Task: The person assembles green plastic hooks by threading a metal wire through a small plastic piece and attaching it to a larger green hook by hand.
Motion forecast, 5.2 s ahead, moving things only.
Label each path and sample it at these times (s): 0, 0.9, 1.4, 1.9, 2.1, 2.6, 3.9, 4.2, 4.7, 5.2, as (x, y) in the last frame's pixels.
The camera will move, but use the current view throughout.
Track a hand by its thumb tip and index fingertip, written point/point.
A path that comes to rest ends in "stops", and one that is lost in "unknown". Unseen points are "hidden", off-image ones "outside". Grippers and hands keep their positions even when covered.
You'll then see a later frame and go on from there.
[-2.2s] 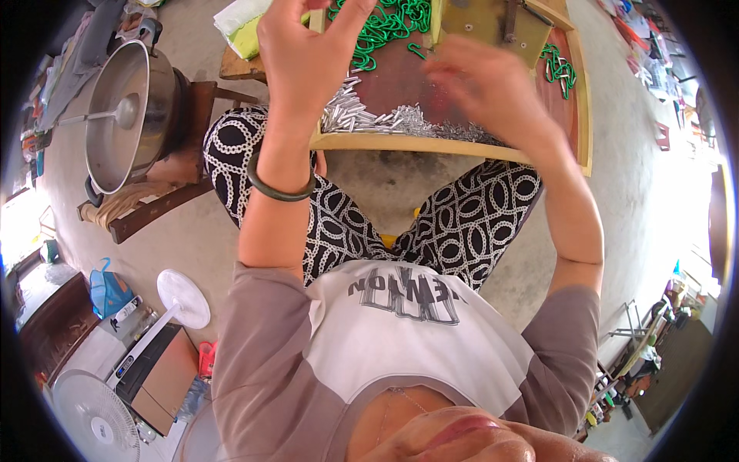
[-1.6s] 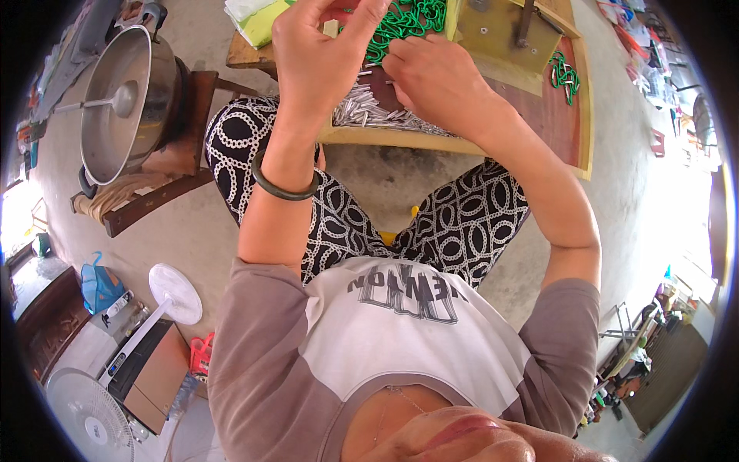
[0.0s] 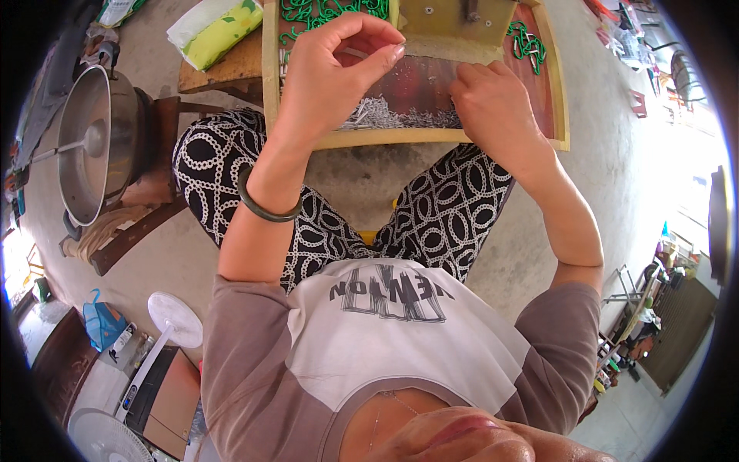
small silver gate tube: hidden (423, 64) (419, 57) (409, 54) hidden hidden (415, 55) (423, 53) (420, 50) (400, 46)
small metal pin: hidden hidden hidden hidden hidden hidden (428, 55) (429, 49) (425, 50) (416, 44)
left hand: (395, 49)/(394, 42) (420, 69)/(419, 62) (414, 62)/(418, 55) (408, 57)/(402, 53) (397, 46)/(396, 47) (397, 45)/(396, 47) (407, 56)/(406, 55) (415, 55)/(417, 56) (407, 53)/(411, 54) (402, 52)/(399, 38)
right hand: (466, 98)/(464, 96) (443, 60)/(436, 51) (432, 55)/(428, 45) (438, 65)/(433, 51) (447, 81)/(449, 76) (454, 81)/(454, 77) (438, 56)/(433, 54) (436, 48)/(425, 40) (435, 51)/(426, 36) (427, 46)/(424, 45)

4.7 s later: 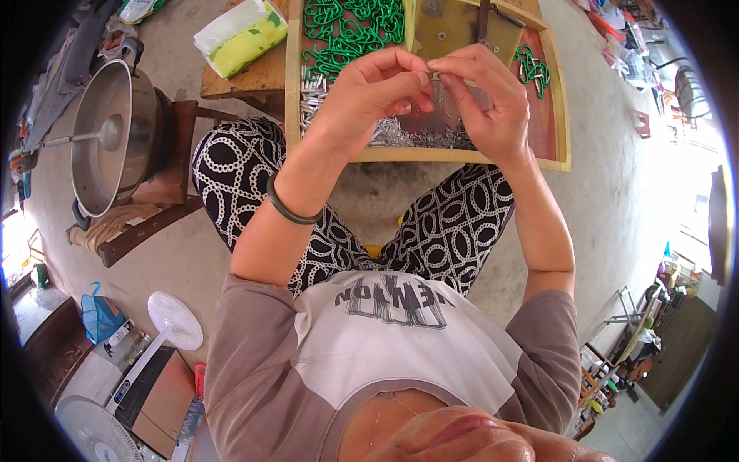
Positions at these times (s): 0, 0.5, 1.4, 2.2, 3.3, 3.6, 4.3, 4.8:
green carabiner hook: hidden hidden hidden hidden (388, 61) (401, 51) (445, 13) hidden
small silver gate tube: (432, 75) (413, 70) (431, 83) (426, 57) hidden hidden hidden hidden
left hand: (420, 77)/(423, 78) (415, 76)/(413, 63) (412, 82)/(421, 76) (428, 81)/(417, 66) (369, 33)/(363, 26) (387, 41)/(382, 36) (422, 6)/(412, 14) (429, 6)/(405, 12)
right hand: (445, 76)/(437, 62) (438, 71)/(435, 70) (439, 85)/(434, 85) (437, 56)/(431, 45) (412, 74)/(410, 65) (417, 63)/(420, 52) (449, 23)/outside (439, 11)/outside

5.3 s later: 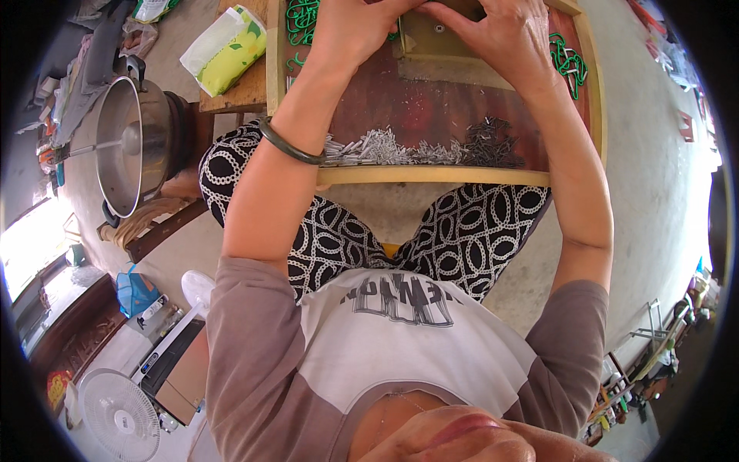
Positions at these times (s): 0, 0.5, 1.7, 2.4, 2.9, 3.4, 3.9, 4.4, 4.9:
left hand: outside/(392, 16) outside/(379, 32) outside outside (415, 1)/outside (420, 1)/outside (413, 1)/outside outside outside
right hand: outside outside outside (415, 117)/(410, 115) (411, 117)/(408, 113) (407, 133)/(409, 126) outside outside outside

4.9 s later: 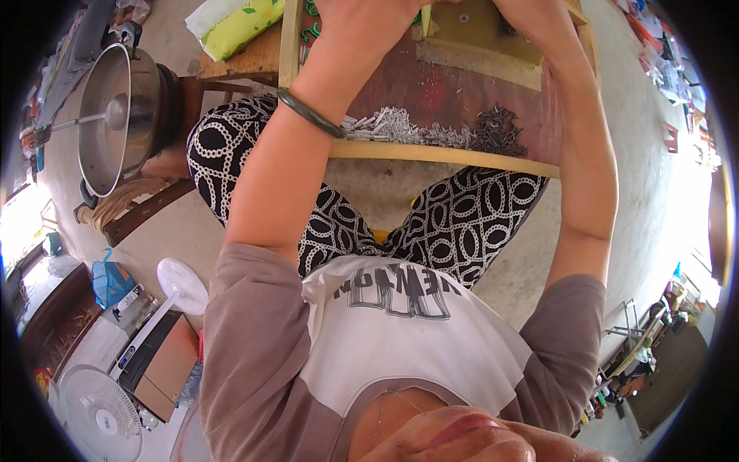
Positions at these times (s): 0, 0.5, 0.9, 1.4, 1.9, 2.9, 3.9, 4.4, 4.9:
small silver gate tube: hidden hidden hidden hidden hidden (443, 60) (460, 83) (454, 80) (443, 77)
left hand: outside outside outside outside outside (430, 74)/(428, 63) (450, 94)/(452, 80) (446, 85)/(450, 75) (437, 79)/(432, 80)
right hand: outside outside outside (414, 84)/(409, 73) (353, 75)/(346, 69) (470, 73)/(468, 63) (480, 81)/(474, 76) (466, 75)/(460, 66) (485, 87)/(479, 77)

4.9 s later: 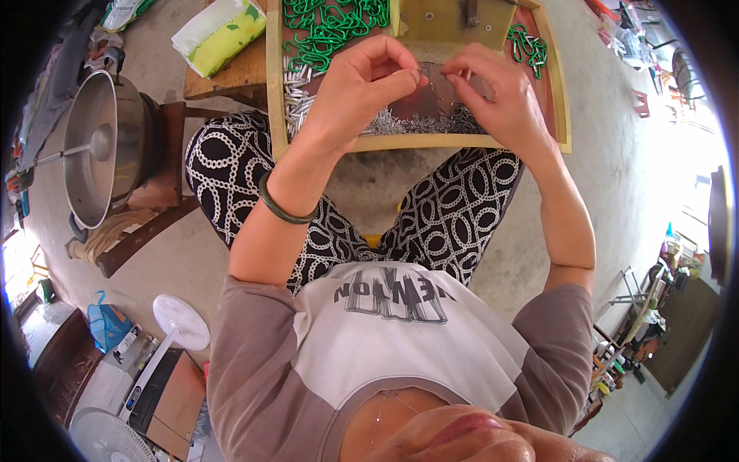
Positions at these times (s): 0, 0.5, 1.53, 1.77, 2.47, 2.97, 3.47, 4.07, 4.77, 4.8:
small silver gate tube: (419, 72) (416, 76) (409, 86) (409, 87) (423, 79) (423, 71) (419, 58) hidden hidden hidden
small metal pin: hidden hidden (427, 89) (427, 89) (430, 80) (429, 70) hidden hidden hidden hidden
left hand: (414, 74)/(410, 76) (410, 92)/(405, 85) (408, 93)/(411, 80) (411, 93)/(413, 79) (410, 86)/(413, 74) (412, 82)/(413, 71) (412, 68)/(409, 57) (327, 11)/(327, 5) (262, 12)/(271, 7) (264, 11)/(273, 7)
right hand: (457, 78)/(450, 69) (444, 91)/(442, 84) (436, 90)/(431, 95) (435, 89)/(432, 96) (431, 77)/(428, 82) (437, 74)/(430, 70) (433, 57)/(428, 45) outside (339, 39)/(335, 30) (334, 41)/(332, 32)

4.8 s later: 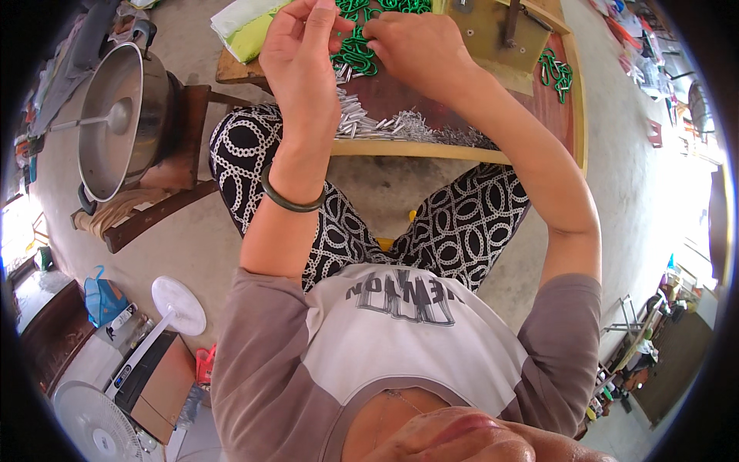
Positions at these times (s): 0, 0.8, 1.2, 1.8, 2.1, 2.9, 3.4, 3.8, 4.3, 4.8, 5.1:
green carabiner hook: hidden (427, 55) (433, 36) (472, 19) (462, 9) hidden hidden hidden hidden hidden hidden
left hand: (315, 6)/(323, 3) (339, 12)/(342, 9) (407, 32)/(400, 28) (450, 24)/(443, 25) outside outside/(432, 5) (452, 3)/(427, 18) (455, 7)/(414, 33) (458, 4)/outside (438, 6)/outside (442, 5)/outside
right hand: (374, 46)/(373, 36) (440, 63)/(448, 57) (439, 42)/(437, 39) (472, 39)/outside (470, 15)/outside (466, 11)/outside (466, 11)/outside outside outside stops

